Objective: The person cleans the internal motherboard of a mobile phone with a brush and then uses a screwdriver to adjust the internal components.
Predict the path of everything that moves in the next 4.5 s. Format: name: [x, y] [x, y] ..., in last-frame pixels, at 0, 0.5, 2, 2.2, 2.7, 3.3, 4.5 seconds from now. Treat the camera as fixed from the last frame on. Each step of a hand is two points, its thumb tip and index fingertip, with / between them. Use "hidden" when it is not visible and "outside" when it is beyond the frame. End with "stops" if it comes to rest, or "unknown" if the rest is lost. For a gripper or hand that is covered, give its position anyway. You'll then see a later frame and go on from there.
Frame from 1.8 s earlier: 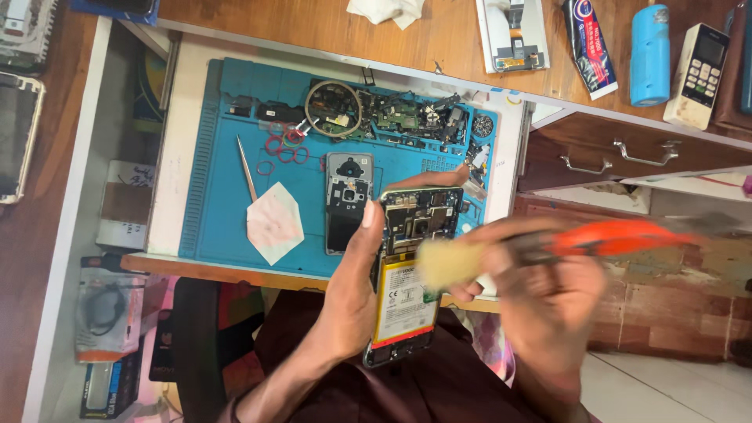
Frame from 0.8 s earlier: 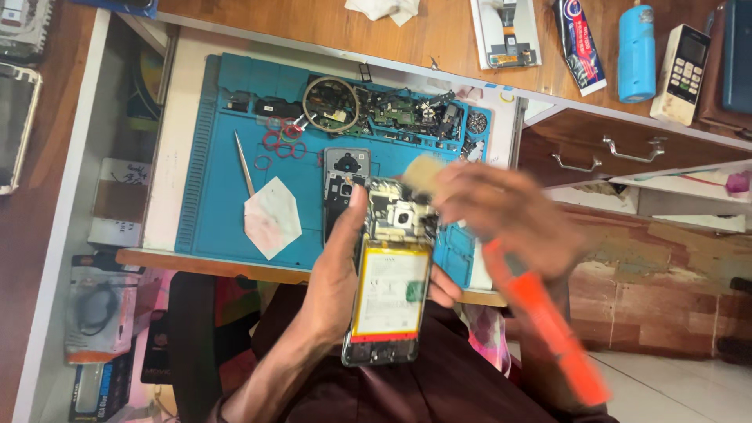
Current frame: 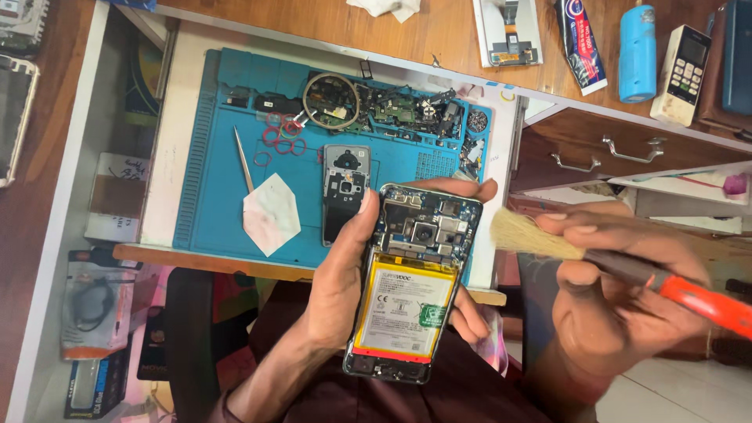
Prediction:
opened smartphone with yellow-edged battery: [412, 284] [414, 274] [397, 280] [400, 280] [409, 271] [412, 277] [397, 264]
paintbrush with red and grey handle: [660, 282] [663, 296] [632, 252] [622, 278] [594, 318] [539, 364] [506, 321]
left hand: [360, 186]/[471, 186] [369, 179]/[473, 169] [337, 188]/[443, 173] [338, 189]/[445, 173] [363, 196]/[450, 174] [359, 191]/[453, 175] [349, 192]/[423, 166]
right hand: [571, 260]/[589, 245] [550, 278]/[568, 247] [544, 242]/[565, 226] [525, 253]/[556, 240] [524, 285]/[541, 267] [466, 320]/[483, 294] [452, 284]/[442, 257]

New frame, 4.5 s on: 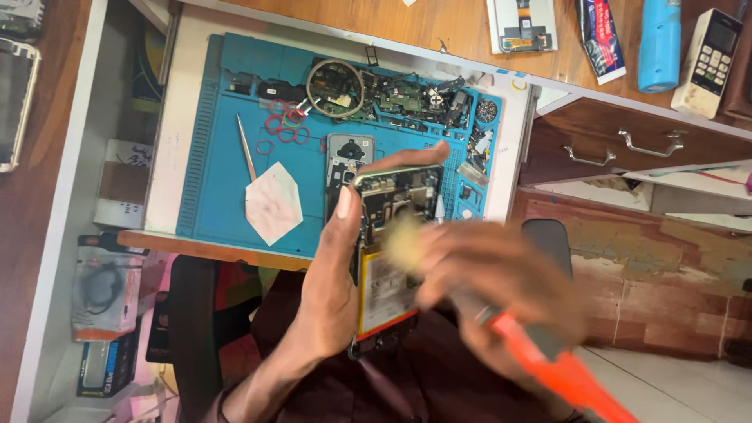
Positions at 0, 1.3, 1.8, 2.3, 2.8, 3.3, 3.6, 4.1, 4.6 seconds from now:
opened smartphone with yellow-edged battery: [391, 261] [392, 271] [389, 272] [390, 270] [401, 268] [374, 263] [365, 258] [358, 253] [375, 269]
paintbrush with red and grey handle: [502, 323] [632, 268] [502, 348] [639, 303] [502, 326] [522, 328] [521, 279] [481, 235] [595, 237]
left hand: [341, 185]/[422, 158] [324, 175]/[439, 156] [325, 182]/[424, 163] [330, 173]/[440, 161] [356, 189]/[442, 182] [328, 172]/[412, 163] [333, 179]/[402, 165] [317, 172]/[383, 159] [328, 168]/[428, 169]
right hand: [447, 283]/[438, 254] [543, 245]/[589, 217] [415, 277]/[440, 269] [554, 265]/[586, 248] [452, 283]/[448, 260] [465, 283]/[451, 273] [472, 223]/[459, 203] [453, 205]/[433, 182] [509, 224]/[543, 196]

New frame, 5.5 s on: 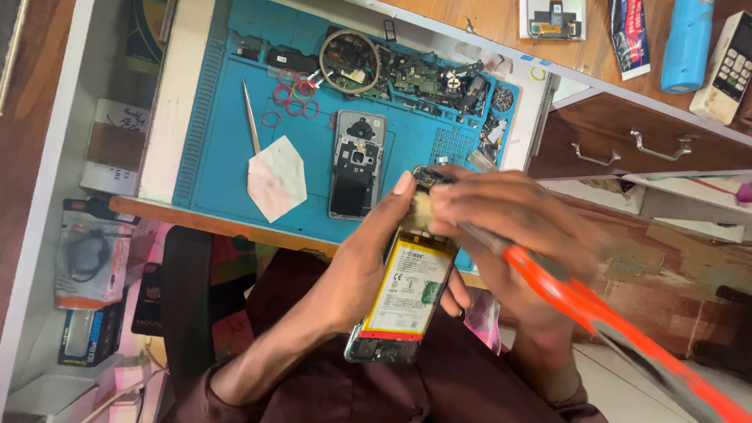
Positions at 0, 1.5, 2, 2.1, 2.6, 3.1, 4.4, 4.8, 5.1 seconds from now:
opened smartphone with yellow-edged battery: [409, 270] [406, 317] [386, 315] [387, 311] [374, 307] [385, 309] [407, 350] [420, 331] [430, 322]
paintbrush with red and grey handle: [529, 268] [617, 364] [563, 350] [566, 331] [553, 316] [548, 359] [689, 265] [679, 261] [674, 267]
left hand: [401, 178]/[464, 223] [416, 212]/[479, 224] [421, 212]/[476, 227] [421, 205]/[465, 246] [414, 209]/[465, 258] [425, 206]/[466, 229] [421, 222]/[530, 263] [418, 195]/[514, 218] [413, 182]/[502, 199]
right hand: [440, 220]/[451, 203] [501, 313]/[494, 293] [467, 297]/[454, 296] [472, 282]/[456, 274] [465, 284]/[451, 268] [463, 302]/[447, 291] [625, 190]/[567, 211] [641, 219]/[653, 179] [629, 250]/[667, 227]

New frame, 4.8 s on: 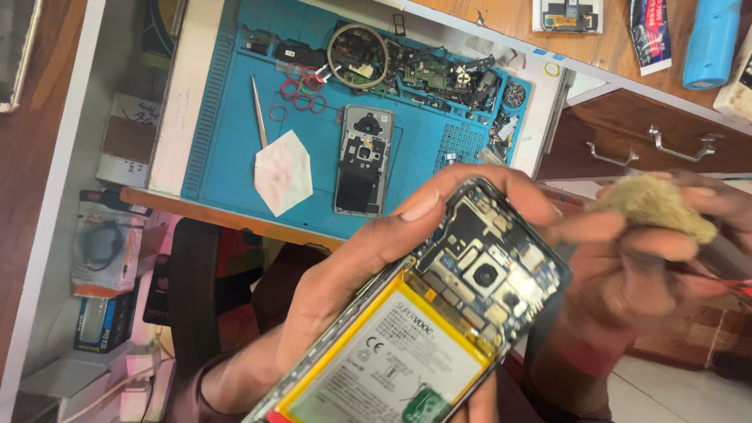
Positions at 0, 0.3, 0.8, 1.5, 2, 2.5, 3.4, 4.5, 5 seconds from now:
opened smartphone with yellow-edged battery: [416, 333] [426, 324] [396, 239] [450, 282] [458, 290] [443, 290] [445, 327] [461, 239] [444, 262]
paintbrush with red and grey handle: [699, 264] [693, 271] [694, 301] [684, 324] hidden hidden hidden [676, 304] [682, 241]
left hand: [417, 190]/[519, 216] [410, 176]/[505, 195] [393, 172]/[469, 156] [373, 233]/[517, 227] [370, 250]/[541, 231] [351, 267]/[519, 232] [358, 293]/[525, 331] [435, 252]/[490, 214] [463, 245]/[475, 175]
right hand: [660, 219]/[674, 177] [644, 252]/[687, 229] [670, 291]/[689, 262] [616, 313]/[652, 274] [662, 346]/[689, 297] [675, 323]/[692, 273] [629, 341]/[637, 290] [550, 256]/[550, 225] [665, 207]/[633, 159]

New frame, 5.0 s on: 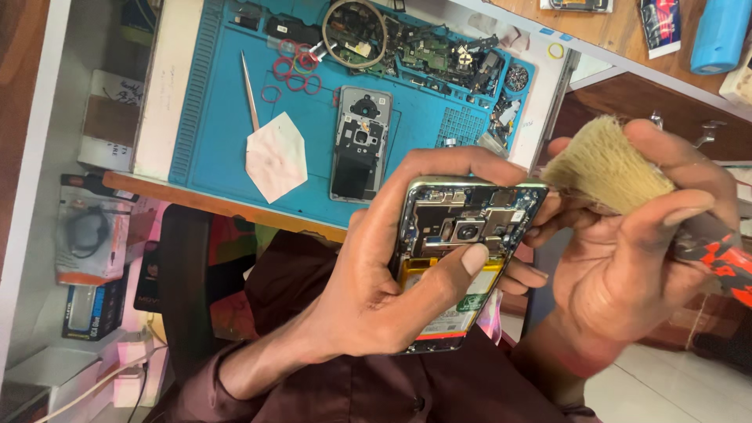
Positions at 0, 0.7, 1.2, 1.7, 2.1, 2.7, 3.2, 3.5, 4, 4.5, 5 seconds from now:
opened smartphone with yellow-edged battery: [456, 264] [448, 246] [482, 244] [451, 238] [442, 242] [473, 262] [493, 264] [473, 231] [462, 211] [429, 215] [453, 270]
paintbrush with red and grey handle: [705, 244] [717, 295] [594, 333] [664, 315] [701, 375] [590, 384] [562, 399] [560, 352] [567, 307] [569, 263] [700, 300]
left hand: [476, 246]/[492, 171] [468, 221]/[479, 149] [468, 265]/[515, 198] [474, 259]/[500, 196] [502, 274]/[494, 213] [511, 286]/[537, 232] [498, 281]/[561, 243] [473, 259]/[529, 199] [452, 227]/[519, 173] [446, 221]/[489, 157] [508, 273]/[507, 172]
right hand: [691, 209]/[654, 156] [653, 243]/[659, 217] [493, 307]/[493, 277] [526, 249]/[539, 235] [537, 311]/[561, 266] [478, 310]/[503, 278] [480, 299]/[510, 303] [489, 249]/[509, 242] [468, 232]/[488, 220] [489, 197]/[510, 183] [628, 267]/[636, 208]

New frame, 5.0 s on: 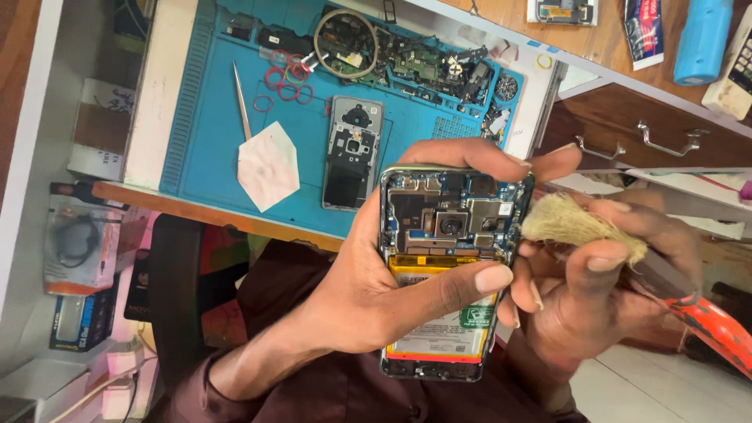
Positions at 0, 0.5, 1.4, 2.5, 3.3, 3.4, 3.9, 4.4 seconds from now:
opened smartphone with yellow-edged battery: [447, 273] [437, 231] [436, 242] [438, 213] [407, 229] [400, 223] [406, 213] [417, 208]
paintbrush with red and grey handle: [679, 300] [624, 351] [634, 323] [610, 286] [631, 203] [635, 186] [511, 186] [568, 199]
left hand: [499, 275]/[497, 178] [469, 250]/[487, 200] [464, 240]/[512, 204] [447, 219]/[499, 167] [447, 217]/[430, 120] [436, 214]/[383, 121] [454, 201]/[385, 116] [413, 209]/[350, 129]
right hand: [612, 268]/[620, 213] [486, 258]/[523, 242] [504, 251]/[536, 241] [509, 200]/[537, 191] [542, 175]/[552, 166] [557, 171]/[552, 167] [431, 254]/[460, 222] [442, 246]/[492, 235]

